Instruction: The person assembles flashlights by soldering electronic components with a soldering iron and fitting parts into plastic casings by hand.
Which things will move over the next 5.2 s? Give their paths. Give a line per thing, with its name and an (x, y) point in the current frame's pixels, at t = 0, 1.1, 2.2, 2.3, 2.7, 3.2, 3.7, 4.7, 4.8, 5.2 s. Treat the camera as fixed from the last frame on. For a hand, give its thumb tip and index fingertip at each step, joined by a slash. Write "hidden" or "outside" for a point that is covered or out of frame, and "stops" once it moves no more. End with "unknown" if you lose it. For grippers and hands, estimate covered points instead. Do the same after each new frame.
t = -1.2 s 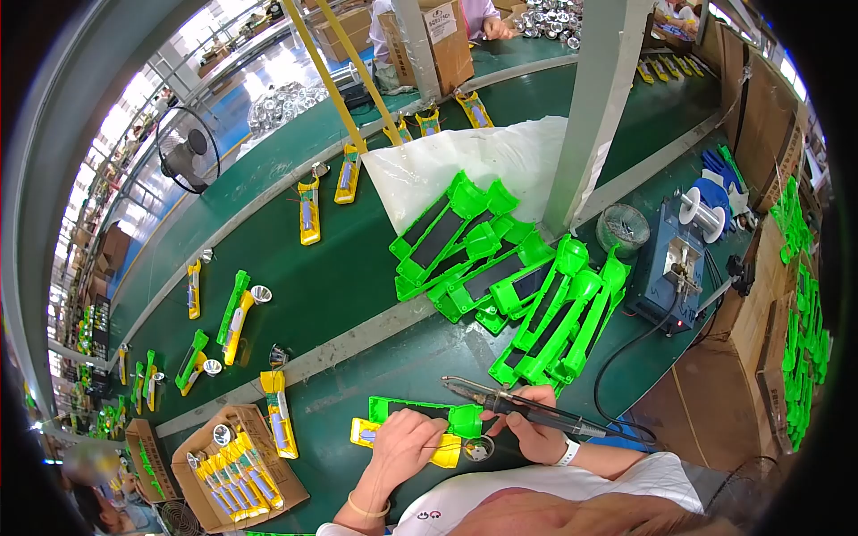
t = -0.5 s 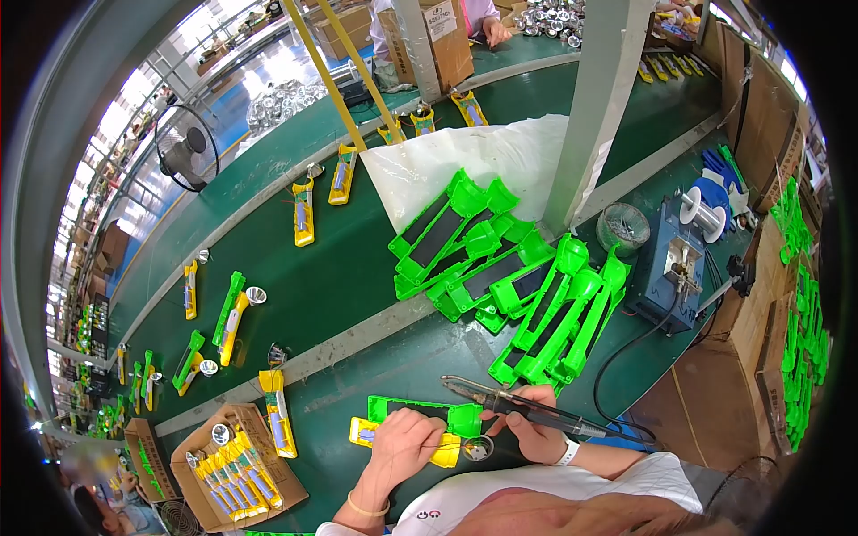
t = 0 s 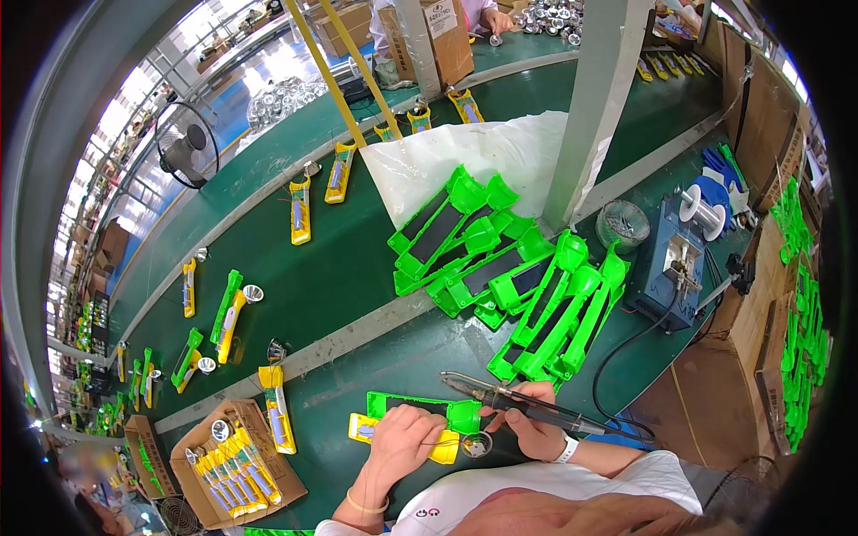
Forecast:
black soldering iron: (530, 407) (527, 409) (540, 423) (543, 421) (535, 422) (532, 422) (537, 421) (512, 404) stops
right hand: (507, 414)/(514, 398) (516, 417)/(522, 396) (505, 431)/(521, 415) (504, 429)/(520, 415) (499, 431)/(514, 417) (493, 431)/(508, 419) (503, 430)/(518, 418) (484, 406)/(494, 390) stops

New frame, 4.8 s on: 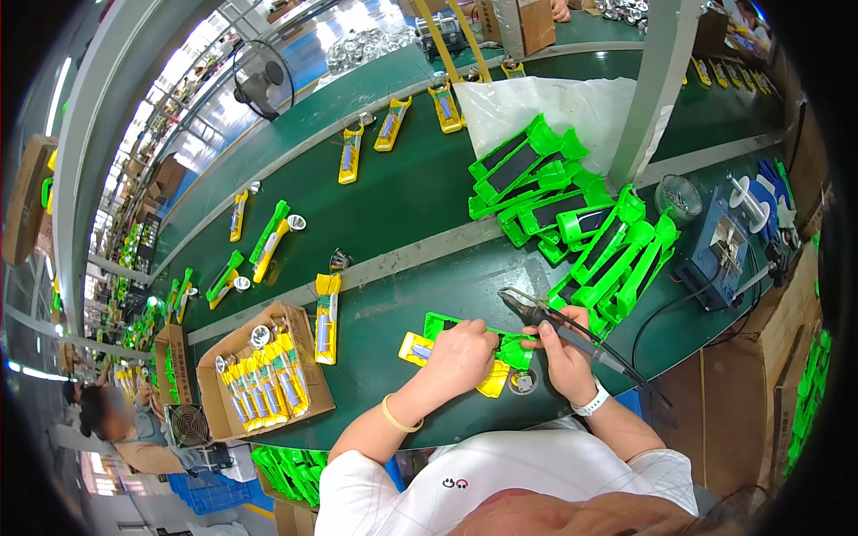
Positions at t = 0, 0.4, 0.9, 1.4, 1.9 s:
black soldering iron: (567, 332) (567, 334) (566, 333) (568, 349) (543, 354)
left hand: (488, 351)/(487, 348) (488, 352)/(487, 348) (483, 351)/(474, 343) (449, 347)/(447, 344) (440, 343)/(441, 337)
right hand: (542, 327)/(553, 316) (543, 331)/(553, 318) (542, 330)/(552, 317) (538, 346)/(549, 336) (511, 350)/(522, 342)

